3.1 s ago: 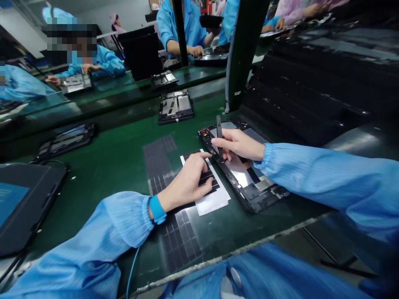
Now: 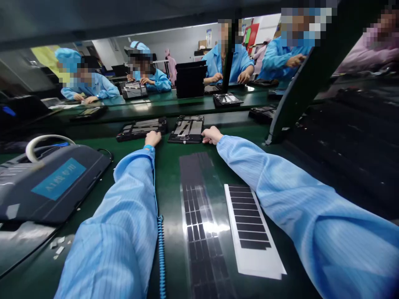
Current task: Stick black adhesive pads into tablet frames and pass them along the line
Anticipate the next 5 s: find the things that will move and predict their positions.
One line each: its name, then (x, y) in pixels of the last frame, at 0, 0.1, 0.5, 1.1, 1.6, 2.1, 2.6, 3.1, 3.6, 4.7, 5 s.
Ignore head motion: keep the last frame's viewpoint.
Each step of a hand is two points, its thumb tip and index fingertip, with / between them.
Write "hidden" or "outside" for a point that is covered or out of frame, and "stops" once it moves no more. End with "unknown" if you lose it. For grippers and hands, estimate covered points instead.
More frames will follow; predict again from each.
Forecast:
black tweezers: hidden hidden hidden outside (308, 231) (307, 231) (317, 187) (312, 192) (259, 151) (215, 146) (276, 155)
black tablet frame: (188, 129) (188, 129) (226, 134) (301, 214) stops
left hand: (163, 133)/(159, 133) (170, 133)/(166, 132) (205, 135)/(198, 149) (257, 235)/(257, 206) (258, 235)/(259, 212) (259, 236)/(260, 212) (266, 206)/(263, 200) (262, 208)/(264, 204) (245, 199)/(250, 199) (205, 174)/(202, 162) (225, 178)/(226, 169)

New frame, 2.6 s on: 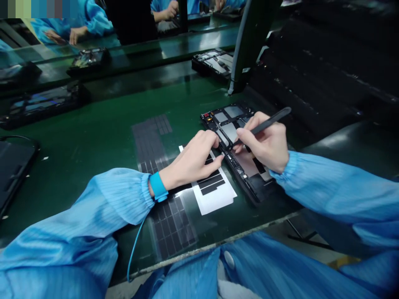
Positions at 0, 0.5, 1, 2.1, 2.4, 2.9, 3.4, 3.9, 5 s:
black tweezers: (262, 127) (258, 134) (207, 97) (166, 104) (227, 100) (227, 116) (228, 116) (230, 112) (261, 85)
black tablet frame: (244, 151) (244, 151) (244, 151) (244, 151) (244, 151) (244, 151) (244, 151) (244, 151) (239, 119)
left hand: (220, 157)/(217, 153) (217, 160)/(217, 156) (201, 156)/(206, 155) (164, 140)/(160, 128) (179, 139)/(180, 130) (218, 167)/(214, 165) (218, 167)/(219, 173) (223, 176)/(226, 174) (199, 85)/(188, 90)
right hand: (238, 130)/(250, 137) (233, 139)/(242, 145) (188, 116)/(196, 114) (155, 99)/(162, 104) (208, 107)/(220, 113) (216, 120)/(222, 125) (218, 120)/(223, 125) (219, 116)/(223, 120) (253, 98)/(253, 111)

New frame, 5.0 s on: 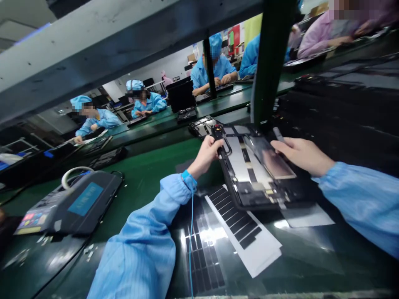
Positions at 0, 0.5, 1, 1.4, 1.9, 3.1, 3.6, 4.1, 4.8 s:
black tweezers: (279, 135) (267, 166) (224, 126) (255, 139) (366, 185) (262, 213) (275, 173) (271, 176) (204, 154)
black tablet frame: (259, 164) (195, 158) (149, 153) stops
black tablet frame: (203, 126) (203, 126) (202, 132) (212, 131) (302, 192) (281, 205) stops
white sheet of black adhesive pads: (241, 228) (241, 228) (241, 228) (241, 228) (244, 226) (236, 214) (238, 219) stops
right hand: (274, 145)/(278, 155) (255, 166)/(262, 169) (219, 130)/(222, 131) (222, 123)/(227, 129) (351, 196)/(391, 216) (243, 226)/(250, 224) (248, 175)/(264, 181) (250, 179)/(261, 187) (200, 153)/(203, 154)

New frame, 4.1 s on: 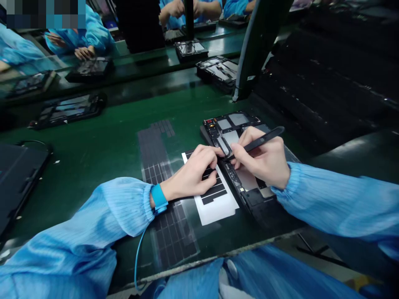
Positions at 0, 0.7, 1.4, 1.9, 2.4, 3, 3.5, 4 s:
black tweezers: (256, 144) (174, 115) (170, 113) (233, 129) (229, 126) (230, 123) (231, 123) (277, 94)
black tablet frame: (248, 162) (248, 162) (248, 162) (248, 162) (248, 162) (248, 162) (248, 162) (267, 163)
left hand: (212, 172)/(211, 173) (170, 140)/(169, 136) (171, 144)/(164, 137) (194, 154)/(192, 147) (215, 180)/(212, 175) (216, 180)/(217, 179) (219, 189)/(224, 178) (226, 156)/(211, 166)
right hand: (231, 147)/(241, 156) (168, 114)/(172, 116) (163, 114)/(169, 115) (216, 131)/(226, 137) (217, 130)/(223, 135) (219, 129)/(224, 133) (218, 126)/(224, 130) (262, 106)/(266, 120)

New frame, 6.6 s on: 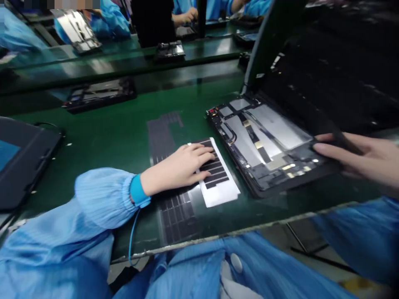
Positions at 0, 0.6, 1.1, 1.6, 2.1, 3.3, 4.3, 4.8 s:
black tweezers: hidden (255, 167) (256, 159) (264, 120) (258, 129) (187, 100) (234, 115) (233, 112)
black tablet frame: (233, 114) (257, 151) stops
left hand: (213, 176)/(218, 164) (219, 181)/(216, 159) (220, 182)/(214, 160) (221, 150)/(224, 141) (220, 153)/(226, 148) (184, 136)/(180, 123) (225, 159)/(224, 152) (223, 160)/(222, 158)

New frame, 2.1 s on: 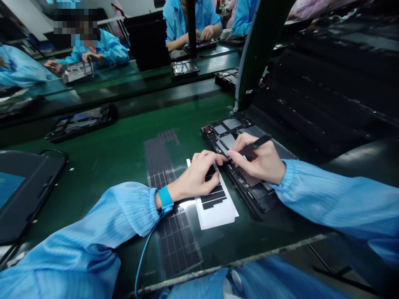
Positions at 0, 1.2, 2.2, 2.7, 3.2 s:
black tweezers: (249, 149) (181, 121) (226, 133) (225, 130) (226, 127)
left hand: (216, 172)/(221, 167) (180, 154)/(176, 141) (221, 178)/(219, 171) (220, 178)/(217, 177) (219, 178)/(220, 177)
right hand: (229, 154)/(238, 159) (173, 126)/(178, 128) (216, 140)/(225, 146) (216, 132)/(222, 138) (217, 132)/(222, 136)

